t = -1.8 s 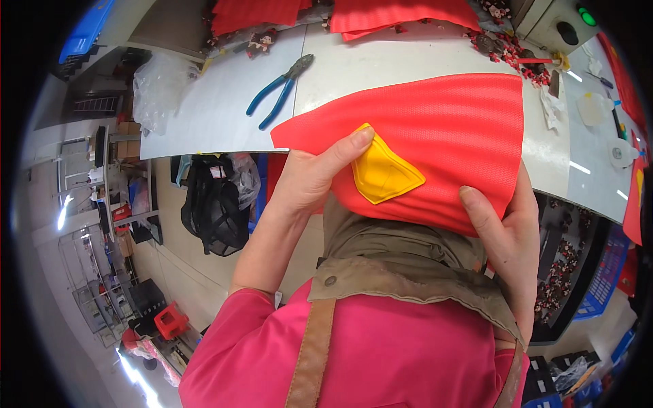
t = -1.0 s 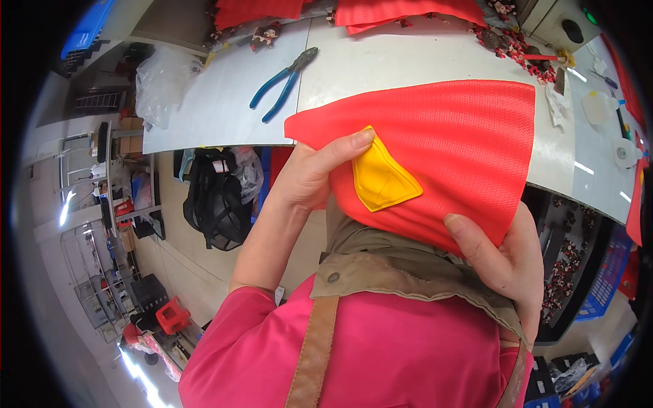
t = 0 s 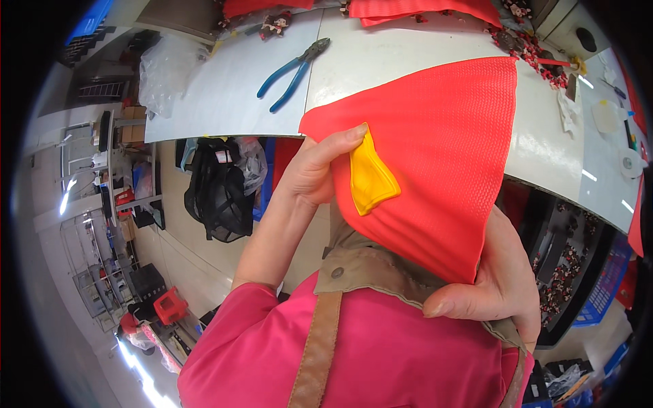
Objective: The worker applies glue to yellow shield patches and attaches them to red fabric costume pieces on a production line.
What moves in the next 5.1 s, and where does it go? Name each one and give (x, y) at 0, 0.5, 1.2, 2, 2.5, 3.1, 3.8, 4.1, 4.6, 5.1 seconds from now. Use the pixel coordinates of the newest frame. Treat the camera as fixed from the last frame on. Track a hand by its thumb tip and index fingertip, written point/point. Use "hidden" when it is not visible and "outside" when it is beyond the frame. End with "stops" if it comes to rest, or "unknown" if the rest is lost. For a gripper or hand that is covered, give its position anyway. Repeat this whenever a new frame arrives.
red cape with yellow shield patch: (423, 158) (425, 164) (424, 164) (414, 164) (415, 166) (417, 168) (451, 139) (477, 144) (466, 126) (460, 122)
left hand: (355, 132)/(367, 114) (351, 137)/(365, 111) (344, 124)/(363, 93) (339, 105)/(367, 74) (345, 102)/(372, 72) (355, 110)/(372, 78) (373, 97)/(375, 83) (407, 139)/(426, 95) (411, 149)/(439, 108) (409, 146)/(434, 112)
right hand: (417, 336)/(421, 177) (426, 318)/(432, 188) (413, 317)/(410, 194) (445, 200)/(413, 161) (448, 196)/(420, 160) (448, 202)/(426, 158) (513, 135)/(489, 115) (524, 141)/(507, 121) (474, 169)/(466, 127) (468, 162)/(454, 114)

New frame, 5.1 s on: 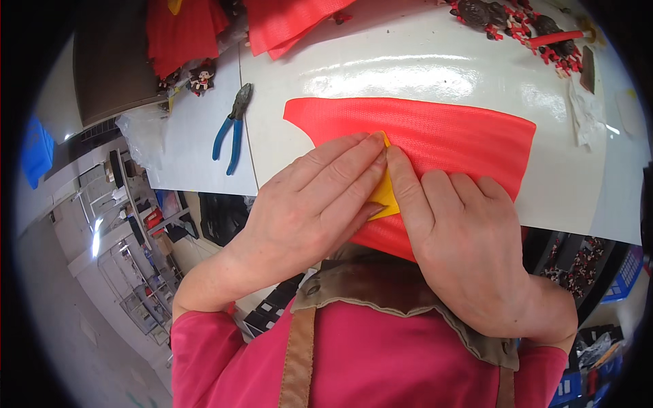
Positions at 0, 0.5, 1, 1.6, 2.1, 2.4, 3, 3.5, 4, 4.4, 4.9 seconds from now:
red cape with yellow shield patch: (418, 158) (417, 156) (420, 177) (427, 177) (433, 181) (422, 179) (420, 180) (420, 171) (418, 164) (417, 167) (419, 173)
left hand: (358, 201)/(377, 160) (355, 193)/(377, 161) (363, 196)/(381, 162) (364, 195)/(378, 163) (373, 200)/(380, 166) (368, 196)/(378, 164) (364, 193)/(380, 161) (363, 194)/(380, 163) (363, 191)/(380, 163) stops
right hand: (432, 209)/(407, 152) (433, 210)/(405, 152) (467, 196)/(442, 157) outside outside outside (444, 270)/(429, 253) (437, 208)/(410, 164) (438, 205)/(415, 164) (443, 206)/(418, 170) (456, 212)/(434, 183)

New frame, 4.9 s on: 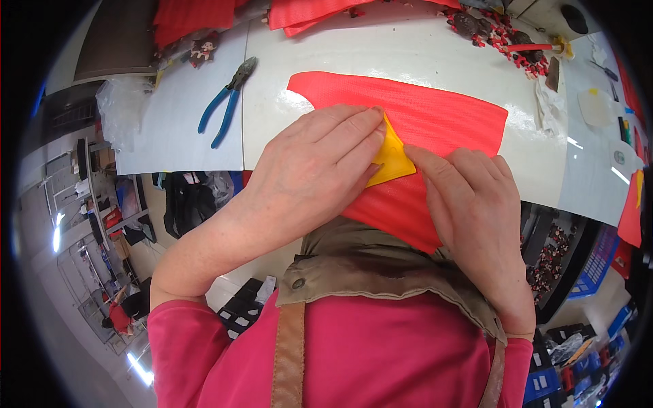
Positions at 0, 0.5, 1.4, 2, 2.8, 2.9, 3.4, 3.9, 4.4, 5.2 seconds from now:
red cape with yellow shield patch: (410, 145) (407, 147) (408, 146) (408, 142) (404, 163) (405, 163) (403, 157) (401, 157) (389, 150) (395, 166)
left hand: (360, 162)/(380, 130) (358, 163)/(376, 133) (353, 167)/(378, 136) (354, 164)/(382, 134) (332, 151)/(365, 128) (330, 149)/(362, 126) (317, 137)/(343, 117) (315, 140)/(342, 117) (316, 139)/(341, 115) (333, 162)/(313, 96)
right hand: (441, 182)/(423, 154) (434, 184)/(412, 148) (429, 196)/(411, 149) (444, 176)/(427, 141) (464, 134)/(477, 139) (467, 130)/(474, 139) (495, 113)/(463, 118) (494, 109)/(459, 115) unknown

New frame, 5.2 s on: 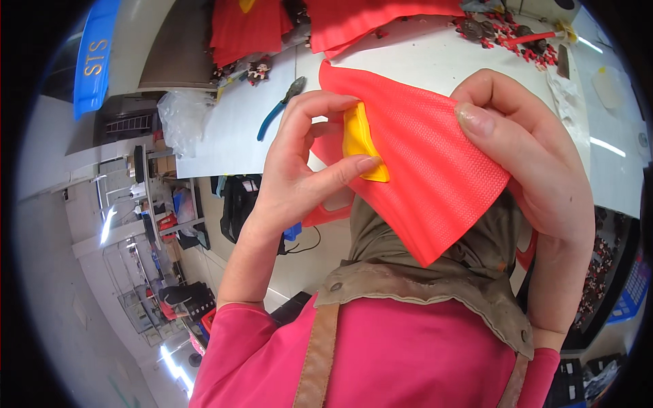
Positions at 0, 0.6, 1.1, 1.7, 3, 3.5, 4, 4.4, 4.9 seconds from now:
red cape with yellow shield patch: (413, 153) (382, 162) (430, 157) (445, 142) (455, 251) (448, 254) (422, 221) (376, 24) outside
left hand: (367, 157)/(348, 103) (361, 168)/(334, 104) (386, 165)/(392, 121) (389, 159)/(395, 118) (426, 246)/(432, 226) (414, 246)/(420, 218) (388, 210)/(394, 175) (266, 103)/(248, 68) (333, 22)/(312, 9)
right hand: (468, 112)/(453, 117) (457, 115)/(443, 123) (489, 127)/(488, 134) (481, 126)/(485, 109) (552, 253)/(563, 221) (489, 242)/(505, 204) (492, 232)/(519, 144) (470, 34)/(458, 10) outside

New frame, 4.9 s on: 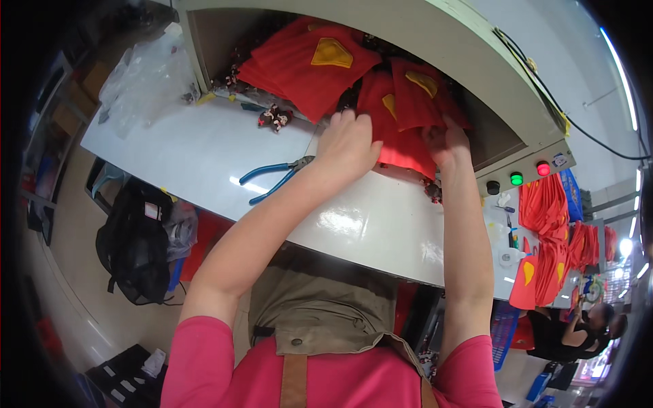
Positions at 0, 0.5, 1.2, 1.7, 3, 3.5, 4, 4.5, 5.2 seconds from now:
red cape with yellow shield patch: (423, 97) (427, 94) (486, 143) (486, 143) (486, 143) (486, 143) hidden hidden hidden
red cape with yellow shield patch: (311, 69) (311, 69) (291, 45) (344, 61) (364, 79) (385, 163) (384, 289) (369, 294) (366, 288)
left hand: (374, 141)/(365, 117) (384, 125)/(376, 99) (317, 74)/(317, 63) (314, 75)/(307, 53) (264, 53)/(292, 59) (312, 69)/(308, 63) (366, 269)/(363, 245) (334, 254)/(336, 238) (325, 237)/(333, 229)
right hand: (445, 115)/(441, 111) (439, 108)/(433, 101) (328, 45)/(336, 48) (382, 65)/(376, 59) (394, 80)/(383, 74) (429, 151)/(425, 142) (423, 284)/(414, 271) (408, 280)/(394, 270) (396, 288)/(377, 266)

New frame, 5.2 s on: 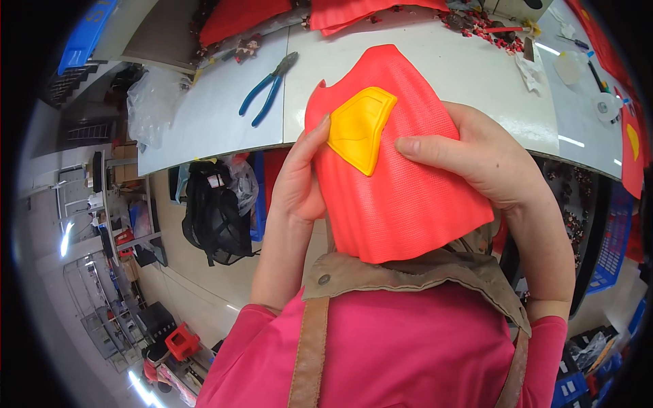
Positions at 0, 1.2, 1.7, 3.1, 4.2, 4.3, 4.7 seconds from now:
red cape with yellow shield patch: (388, 163) (414, 194) (402, 196) (437, 178) (428, 178) stops
black utility knife: (596, 76) hidden hidden (604, 200) (465, 205) (464, 206) (479, 190)
left hand: (322, 120)/(340, 109) (390, 214)/(387, 200) (369, 209)/(370, 194) (409, 169)/(413, 160) (400, 174)/(405, 162) stops
right hand: (404, 146)/(392, 128) (501, 56)/(501, 55) (381, 93)/(381, 87) (604, 221)/(607, 196) (477, 226)/(477, 203) (476, 225)/(476, 204) (488, 212)/(480, 199)

